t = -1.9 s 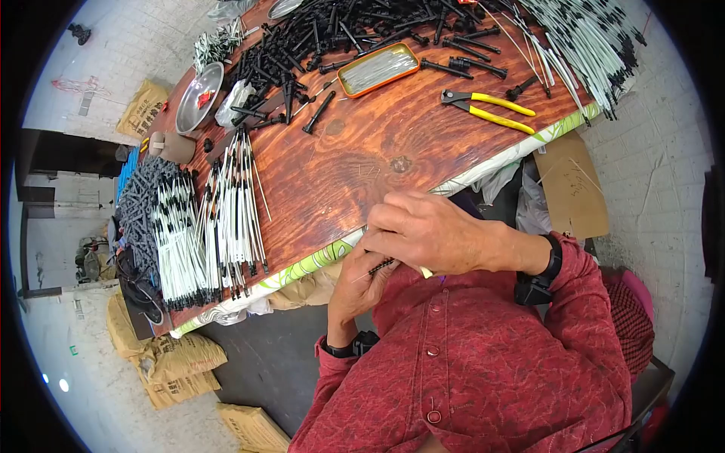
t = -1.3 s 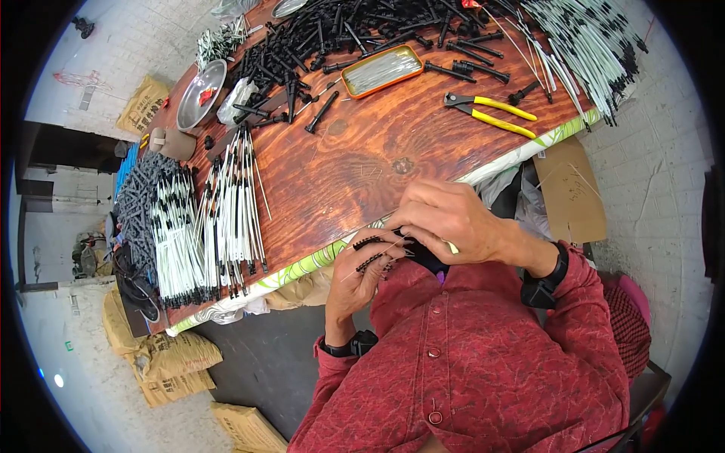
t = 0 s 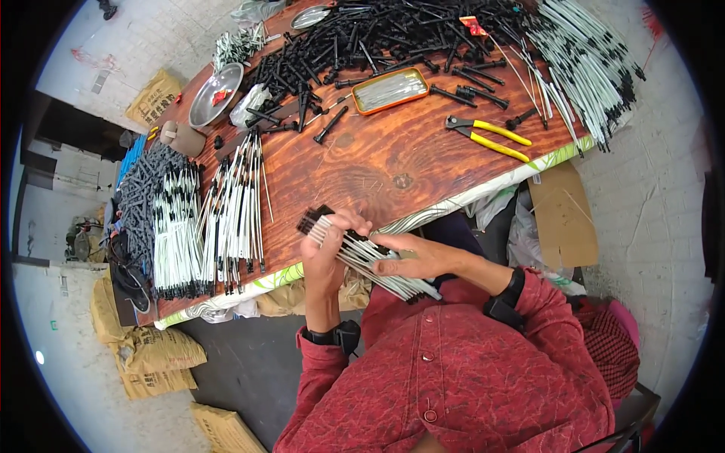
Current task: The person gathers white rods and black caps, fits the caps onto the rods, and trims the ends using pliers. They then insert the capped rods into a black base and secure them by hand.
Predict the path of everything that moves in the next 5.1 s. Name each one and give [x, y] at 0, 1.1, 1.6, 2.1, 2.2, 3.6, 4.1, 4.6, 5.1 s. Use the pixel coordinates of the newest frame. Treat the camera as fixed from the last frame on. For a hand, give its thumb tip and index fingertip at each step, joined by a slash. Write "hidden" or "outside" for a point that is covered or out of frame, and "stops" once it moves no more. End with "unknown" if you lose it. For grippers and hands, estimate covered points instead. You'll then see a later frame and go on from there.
bundle of white rods with black tips: [365, 256] [380, 247] [390, 241] [378, 232] [380, 229] [392, 245] [394, 239] [391, 237] [376, 219]
left hand: [335, 231]/[348, 226] [365, 197]/[378, 189] [383, 194]/[395, 190] [354, 190]/[370, 183] [359, 184]/[372, 179] [373, 197]/[326, 159] [373, 195]/[373, 164] [389, 195]/[389, 178] [365, 174]/[370, 161]
right hand: [375, 272]/[364, 248] [406, 201]/[396, 178] [379, 155]/[376, 160] [374, 253]/[365, 223] [373, 245]/[365, 224] [379, 241]/[376, 250] [379, 238]/[379, 248] [379, 241]/[372, 251] [385, 214]/[373, 191]

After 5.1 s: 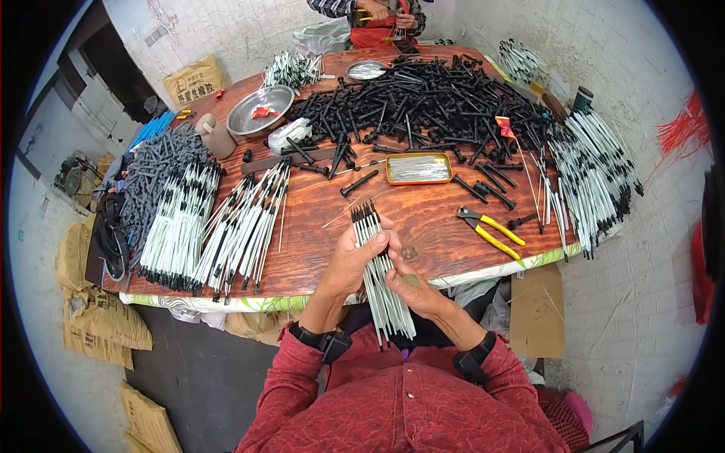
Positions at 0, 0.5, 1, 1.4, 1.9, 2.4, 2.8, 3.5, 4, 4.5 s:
bundle of white rods with black tips: [379, 275] [375, 268] [375, 278] [376, 280] [375, 278] [376, 281] [370, 275] [383, 284] [386, 290] [385, 293]
left hand: [383, 235]/[389, 224] [382, 227]/[385, 216] [391, 249]/[397, 236] [391, 244]/[398, 238] [391, 241]/[400, 240] [391, 242]/[398, 245] [372, 229]/[383, 230] [367, 219]/[371, 215] [376, 228]/[383, 230] [380, 255]/[383, 235]
right hand: [389, 273]/[379, 250] [383, 267]/[378, 243] [402, 226]/[402, 201] [402, 228]/[396, 217] [404, 225]/[398, 219] [407, 225]/[402, 222] [404, 237]/[389, 217] [372, 283]/[364, 280] [371, 280]/[363, 283] [374, 278]/[363, 288]

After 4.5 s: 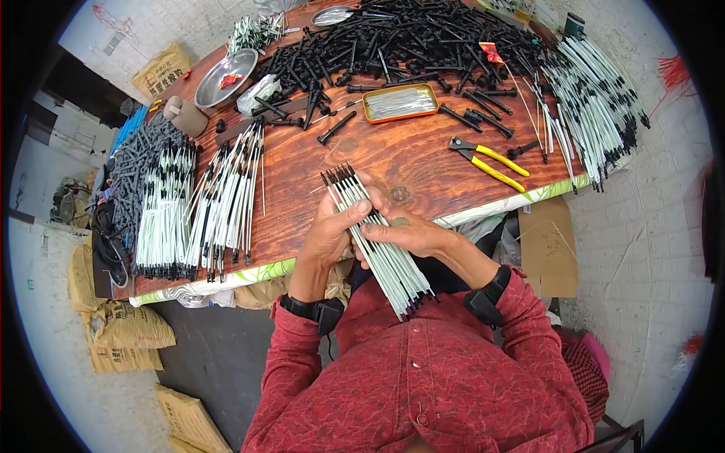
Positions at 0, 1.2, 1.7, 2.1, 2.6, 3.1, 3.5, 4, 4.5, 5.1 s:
bundle of white rods with black tips: [377, 242] [377, 248] [360, 237] [344, 239] [342, 218] [357, 225] [349, 221] [351, 221] [352, 220] [350, 209]
left hand: [364, 201]/[366, 178] [373, 202]/[373, 191] [342, 189]/[346, 179] [312, 158]/[318, 148] [337, 238]/[338, 212] [373, 267]/[373, 261] [357, 256]/[358, 253] [368, 256]/[372, 251] [368, 253]/[372, 248] [369, 250]/[364, 240]
right hand: [363, 227]/[354, 239] [363, 235]/[353, 244] [382, 209]/[349, 235] [428, 175]/[385, 193] [391, 177]/[340, 207] [405, 177]/[391, 196] [348, 185]/[345, 187] [349, 181]/[339, 188] [338, 179]/[326, 184] [389, 246]/[338, 213]

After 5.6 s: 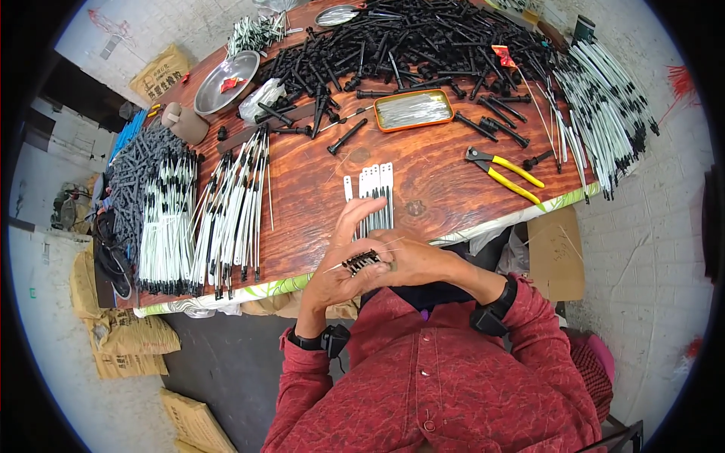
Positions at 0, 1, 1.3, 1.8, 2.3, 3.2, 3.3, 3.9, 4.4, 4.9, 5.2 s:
bundle of white rods with black tips: [372, 229] [370, 226] [378, 235] [378, 236] [375, 228] [380, 216] stops
left hand: [390, 270]/[386, 256] [385, 309]/[376, 195] [375, 326]/[377, 198] [403, 304]/[401, 228] [413, 284]/[394, 239] [392, 265]/[401, 237] [397, 265]/[404, 235] [409, 251]/[407, 209] stops
right hand: [368, 286]/[370, 259] [373, 281]/[366, 266] [381, 288]/[372, 270] [386, 284]/[366, 261] [378, 288]/[351, 256] [379, 280]/[348, 235] [381, 278]/[349, 230] [365, 155]/[345, 169] [373, 127]/[350, 145] [350, 159]/[339, 179] [392, 112]/[389, 107]

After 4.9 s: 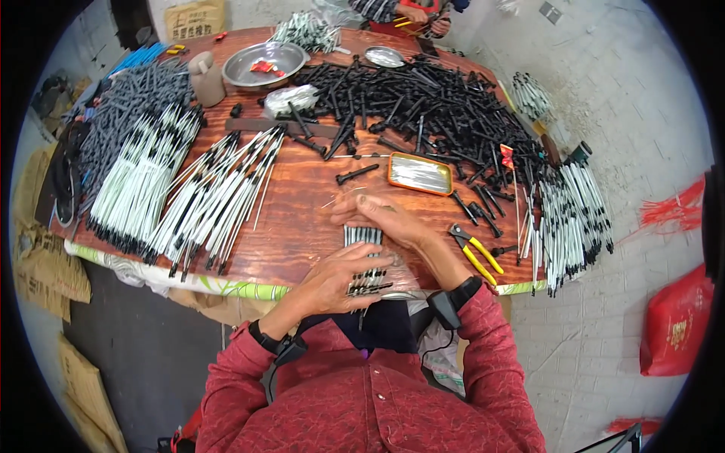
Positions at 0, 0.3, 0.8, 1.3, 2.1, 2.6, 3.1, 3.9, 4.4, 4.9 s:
left hand: [376, 298]/[393, 263] [377, 294]/[391, 263] [378, 292]/[392, 264] [377, 291]/[390, 266] [377, 293]/[388, 271] [374, 295]/[388, 267] [365, 305]/[379, 274] [369, 304]/[380, 273] [368, 304]/[377, 282] [366, 306]/[379, 273]
right hand: [361, 197]/[338, 208] [406, 169]/[404, 164] [418, 177]/[421, 174] [419, 176]/[422, 172] [430, 161]/[432, 161] [418, 203]/[419, 201] [394, 243]/[392, 238] [392, 242]/[390, 238] [387, 241]/[387, 236] [383, 242]/[377, 235]

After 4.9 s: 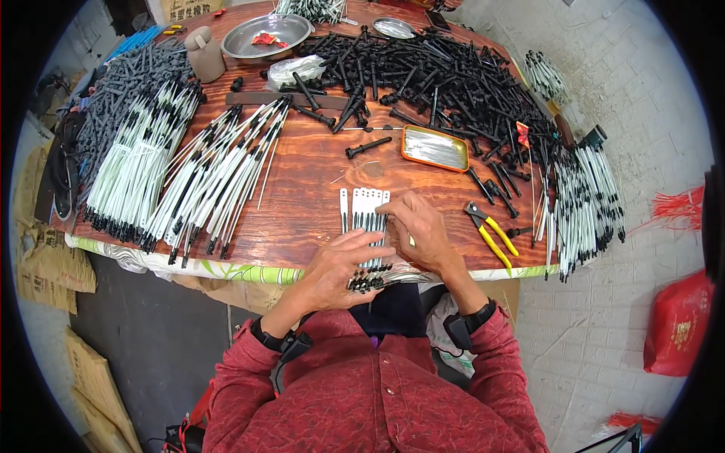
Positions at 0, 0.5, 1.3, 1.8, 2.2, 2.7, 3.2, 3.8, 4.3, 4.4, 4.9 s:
left hand: [378, 289]/[392, 253] [377, 291]/[394, 256] [380, 288]/[394, 250] [378, 288]/[389, 248] [377, 290]/[387, 258] [371, 291]/[376, 275] [370, 293]/[379, 273] [376, 293]/[380, 276] [362, 295]/[380, 278] [363, 295]/[383, 278] [369, 294]/[379, 274]
right hand: [396, 220]/[389, 213] [395, 215]/[389, 210] [389, 217]/[383, 211] [384, 218]/[380, 211] [382, 217]/[378, 210] [377, 216]/[372, 211] [368, 214]/[362, 210] [363, 214]/[358, 211] [357, 207]/[354, 207] [358, 206]/[354, 205] [394, 213]/[389, 203]

